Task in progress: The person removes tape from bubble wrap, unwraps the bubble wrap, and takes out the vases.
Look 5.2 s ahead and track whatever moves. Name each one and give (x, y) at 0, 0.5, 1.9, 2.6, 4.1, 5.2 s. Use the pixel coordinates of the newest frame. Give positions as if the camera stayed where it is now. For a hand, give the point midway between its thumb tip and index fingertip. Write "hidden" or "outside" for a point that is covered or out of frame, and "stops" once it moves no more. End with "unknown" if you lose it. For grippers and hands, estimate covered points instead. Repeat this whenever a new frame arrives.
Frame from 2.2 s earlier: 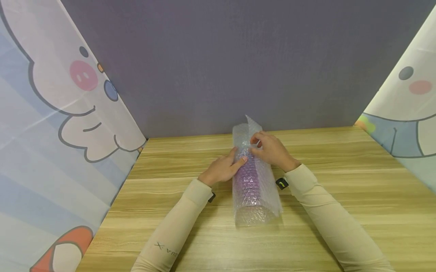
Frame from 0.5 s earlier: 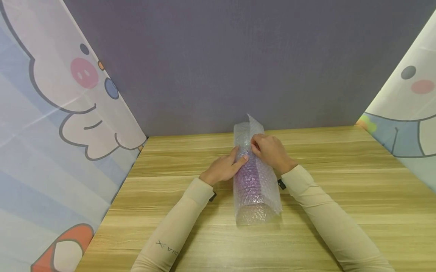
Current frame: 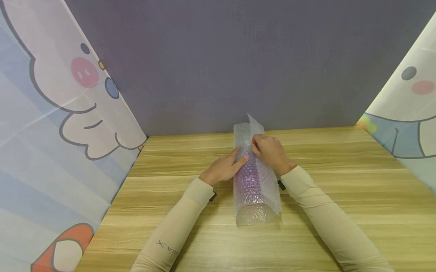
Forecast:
right hand: (255, 145) (256, 146) (257, 145) (261, 142) (273, 138) (279, 140)

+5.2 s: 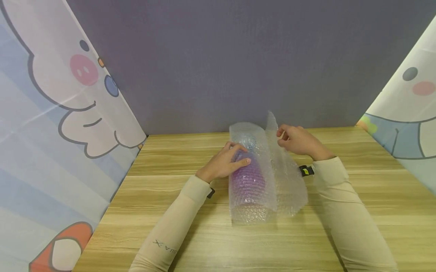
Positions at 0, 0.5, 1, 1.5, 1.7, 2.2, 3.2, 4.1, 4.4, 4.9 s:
left hand: (250, 158) (249, 158) (249, 157) (250, 157) (249, 157) (249, 158) (249, 158) (249, 158) (249, 158) (256, 168)
right hand: (280, 140) (286, 147) (292, 151) (297, 155) (301, 154) (306, 146) (272, 160) (268, 169) stops

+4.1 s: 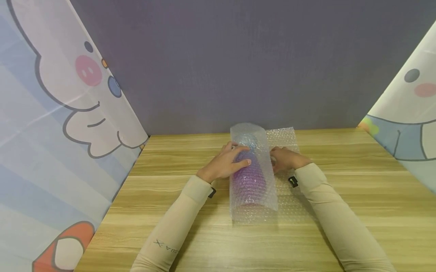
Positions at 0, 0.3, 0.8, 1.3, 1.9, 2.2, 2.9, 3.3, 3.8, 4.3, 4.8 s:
clear bubble wrap sheet: (268, 175) (268, 175) (268, 175) (267, 175) (266, 176) (266, 176) (264, 176) (262, 176) (261, 176) stops
left hand: (251, 157) (252, 157) (258, 167) (271, 195) (270, 194) (269, 189) (265, 173) (258, 174) (258, 173) (251, 150) (236, 162)

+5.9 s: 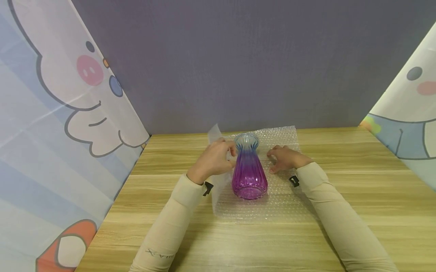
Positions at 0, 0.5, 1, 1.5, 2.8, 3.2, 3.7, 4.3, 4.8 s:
clear bubble wrap sheet: (257, 175) (255, 175) (255, 176) (253, 176) (248, 175) (246, 175) (244, 175) stops
left hand: (231, 162) (229, 160) (223, 155) (214, 151) (197, 154) (193, 158) (187, 161) (182, 167) (183, 170)

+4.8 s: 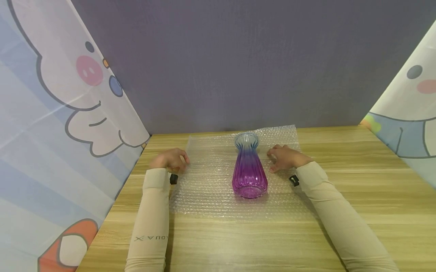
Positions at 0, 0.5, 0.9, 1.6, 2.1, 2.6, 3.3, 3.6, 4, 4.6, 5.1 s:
left hand: (183, 170) (190, 154) (212, 157) unknown

